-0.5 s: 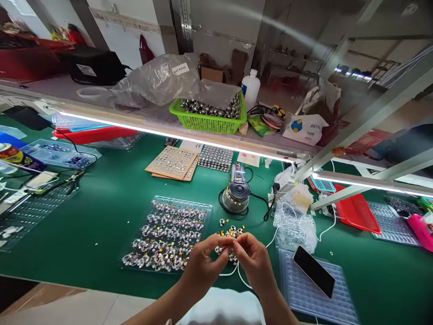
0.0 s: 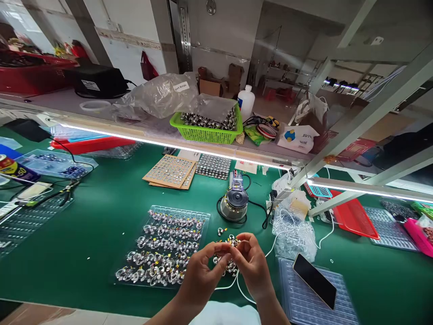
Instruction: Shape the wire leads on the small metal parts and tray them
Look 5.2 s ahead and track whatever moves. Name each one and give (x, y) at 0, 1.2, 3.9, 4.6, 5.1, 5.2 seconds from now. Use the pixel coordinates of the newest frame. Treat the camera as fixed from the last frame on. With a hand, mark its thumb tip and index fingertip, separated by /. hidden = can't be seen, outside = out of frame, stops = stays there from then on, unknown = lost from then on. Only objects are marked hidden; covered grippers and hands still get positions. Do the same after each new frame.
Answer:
small metal part with wire leads: hidden hidden (170, 247) (232, 251) (234, 260) (234, 259)
left hand: (229, 255)/(231, 250) (223, 257)/(223, 254) (173, 243)/(167, 250) (231, 248)/(230, 241) (233, 261)/(234, 254) (233, 261)/(235, 255)
right hand: (232, 248)/(234, 244) (235, 251)/(232, 250) (235, 223)/(234, 223) (235, 258)/(239, 240) (236, 260)/(238, 266) (237, 260)/(238, 266)

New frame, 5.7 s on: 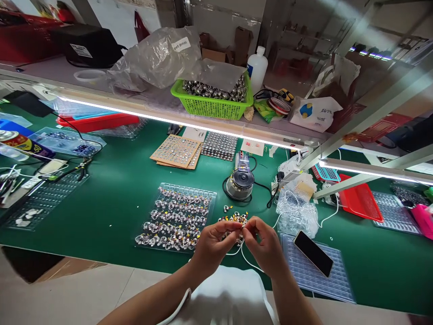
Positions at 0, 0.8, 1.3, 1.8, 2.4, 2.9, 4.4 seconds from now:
small metal part with wire leads: (242, 231) (238, 226) (237, 229) (236, 226) (236, 232) (234, 249) hidden
left hand: (240, 232)/(242, 228) (237, 226)/(236, 223) (235, 224)/(228, 225) (235, 224)/(229, 222) (234, 230)/(235, 231) (235, 246)/(234, 246) (176, 228)/(178, 227)
right hand: (245, 230)/(246, 235) (241, 225)/(243, 218) (242, 226)/(241, 228) (243, 222)/(240, 225) (241, 231)/(239, 232) (238, 246)/(238, 247) (240, 193)/(239, 197)

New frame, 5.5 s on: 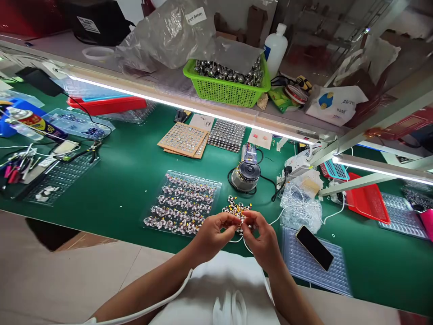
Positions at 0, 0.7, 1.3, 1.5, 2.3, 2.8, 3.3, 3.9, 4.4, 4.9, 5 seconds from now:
small metal part with wire leads: (240, 226) (240, 224) (243, 222) (243, 224) (244, 223) (239, 220) (239, 222) (240, 225) (233, 243) (240, 213) (240, 211)
left hand: (237, 226)/(241, 224) (241, 225)/(241, 219) (240, 217)/(238, 212) (243, 219)/(243, 217) (242, 223)/(246, 220) (240, 219)/(241, 217) (239, 219)/(234, 218) (239, 221)/(240, 220) (239, 236)/(234, 235) (187, 219)/(182, 222) (186, 220)/(181, 225)
right hand: (244, 225)/(243, 215) (243, 222)/(245, 214) (248, 227)/(248, 227) (246, 225)/(246, 229) (247, 220)/(249, 226) (245, 218)/(245, 210) (244, 218)/(243, 219) (243, 221)/(241, 220) (238, 237)/(235, 230) (239, 210)/(239, 214) (240, 207)/(240, 209)

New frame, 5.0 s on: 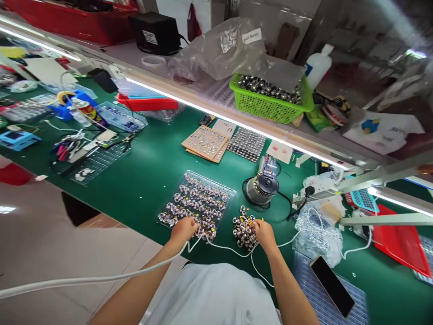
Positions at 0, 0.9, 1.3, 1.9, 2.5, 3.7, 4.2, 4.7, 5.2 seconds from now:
small metal part with wire leads: (196, 227) (242, 221) (264, 235) (270, 237) (272, 239) hidden hidden (288, 248) (273, 244)
left hand: (200, 223)/(195, 227) (238, 211)/(236, 214) (262, 224)/(257, 223) unknown
right hand: (255, 221)/(254, 223) (261, 225)/(260, 217) (263, 240)/(267, 233) (276, 234)/(274, 228) (277, 243)/(277, 231) unknown

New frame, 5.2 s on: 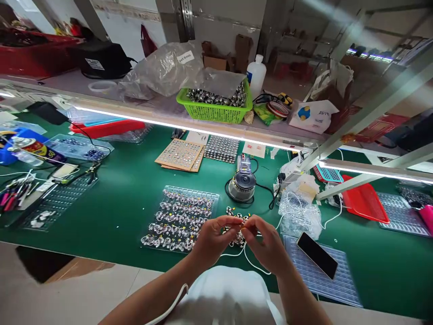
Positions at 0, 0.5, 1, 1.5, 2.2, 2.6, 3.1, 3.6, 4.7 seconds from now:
small metal part with wire leads: (242, 230) (243, 229) (241, 229) (239, 224) (236, 225) (240, 219) (239, 228) (228, 244) (238, 211)
left hand: (239, 227)/(243, 223) (240, 229)/(245, 226) (239, 228)/(244, 226) (237, 224)/(238, 221) (237, 222)/(229, 221) (235, 225)/(238, 225) (237, 226)/(237, 227) (231, 243)/(228, 244) (189, 241)/(190, 243)
right hand: (244, 230)/(245, 234) (247, 228)/(247, 233) (244, 226)/(246, 232) (243, 224)/(243, 215) (242, 223)/(240, 224) (247, 219)/(245, 221) (242, 226)/(240, 227) (232, 247)/(229, 244) (235, 207)/(235, 208)

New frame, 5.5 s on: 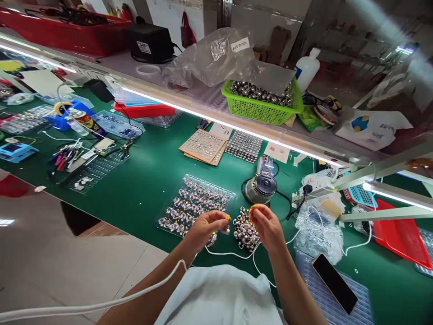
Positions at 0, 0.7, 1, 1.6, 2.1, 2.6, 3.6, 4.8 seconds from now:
small metal part with wire leads: (226, 225) (267, 250) (267, 255) (266, 248) (257, 243) (262, 245) (266, 237) (264, 241)
left hand: (227, 221)/(227, 220) (269, 251)/(270, 246) (269, 254)/(270, 250) (268, 244)/(267, 239) (265, 243)/(270, 240) (267, 244)/(270, 241) (264, 237)/(264, 231) (262, 243)/(258, 238)
right hand: (256, 210)/(254, 209) (270, 249)/(270, 233) (270, 250)/(269, 232) (272, 252)/(270, 254) (270, 247)/(269, 249) (271, 244)/(271, 249) (272, 237)/(269, 229) (273, 240)/(271, 245)

